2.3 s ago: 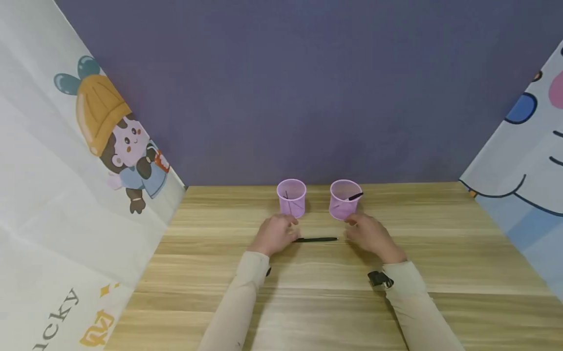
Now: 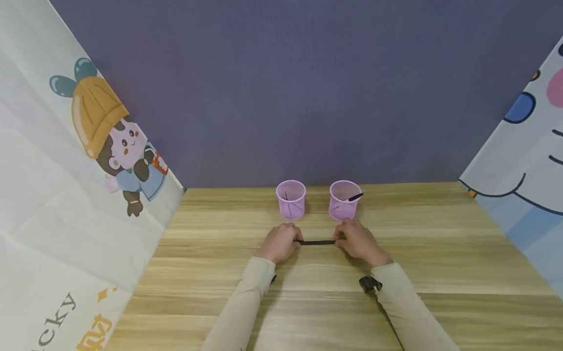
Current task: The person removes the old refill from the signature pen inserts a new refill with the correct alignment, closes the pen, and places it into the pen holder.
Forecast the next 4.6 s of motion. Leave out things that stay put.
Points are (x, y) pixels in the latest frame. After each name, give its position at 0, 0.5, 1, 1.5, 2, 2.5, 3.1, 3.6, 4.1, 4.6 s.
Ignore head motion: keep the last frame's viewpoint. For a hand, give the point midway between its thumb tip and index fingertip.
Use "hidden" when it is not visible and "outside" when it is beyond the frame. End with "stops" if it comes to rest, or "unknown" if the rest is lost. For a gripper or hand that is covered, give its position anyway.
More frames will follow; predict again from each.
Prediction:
black pen with grip section: (324, 243) (323, 237) (323, 235) (324, 232) stops
black pen rear barrel: (306, 243) (306, 238) (306, 235) (306, 233) stops
left hand: (303, 245) (302, 242) (303, 238) (303, 236) (303, 235) stops
right hand: (340, 244) (338, 239) (338, 237) (338, 234) stops

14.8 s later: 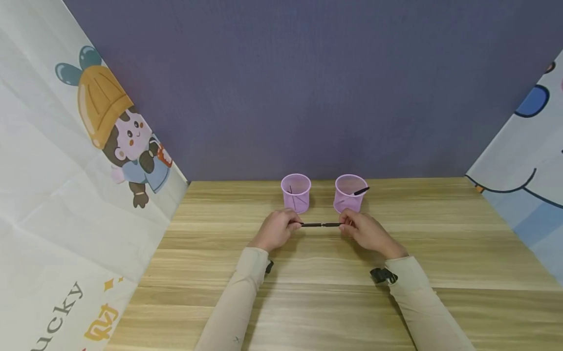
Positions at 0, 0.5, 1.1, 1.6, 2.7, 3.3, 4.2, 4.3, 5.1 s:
black pen rear barrel: (309, 225) (308, 225) (308, 225) (307, 224) (304, 223) (302, 222) (300, 222) (300, 224) (306, 241)
left hand: (304, 226) (304, 227) (303, 226) (301, 226) (298, 224) (296, 224) (294, 225) (294, 226) (300, 240)

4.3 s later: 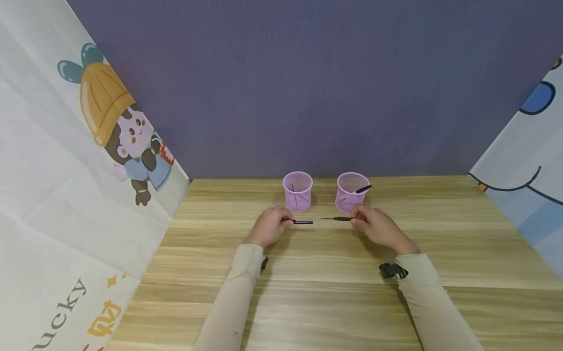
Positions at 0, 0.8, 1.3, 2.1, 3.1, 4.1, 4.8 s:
black pen rear barrel: (302, 222) (307, 239) stops
left hand: (296, 224) (302, 238) (301, 239) (303, 237) (310, 223) (316, 227) (315, 228)

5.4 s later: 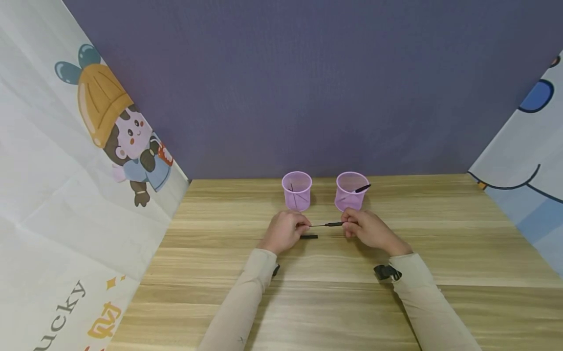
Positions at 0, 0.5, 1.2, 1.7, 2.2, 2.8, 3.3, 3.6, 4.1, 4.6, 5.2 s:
left hand: (313, 227) (311, 227) (309, 226) (307, 225) (305, 224) (304, 224) (303, 223) stops

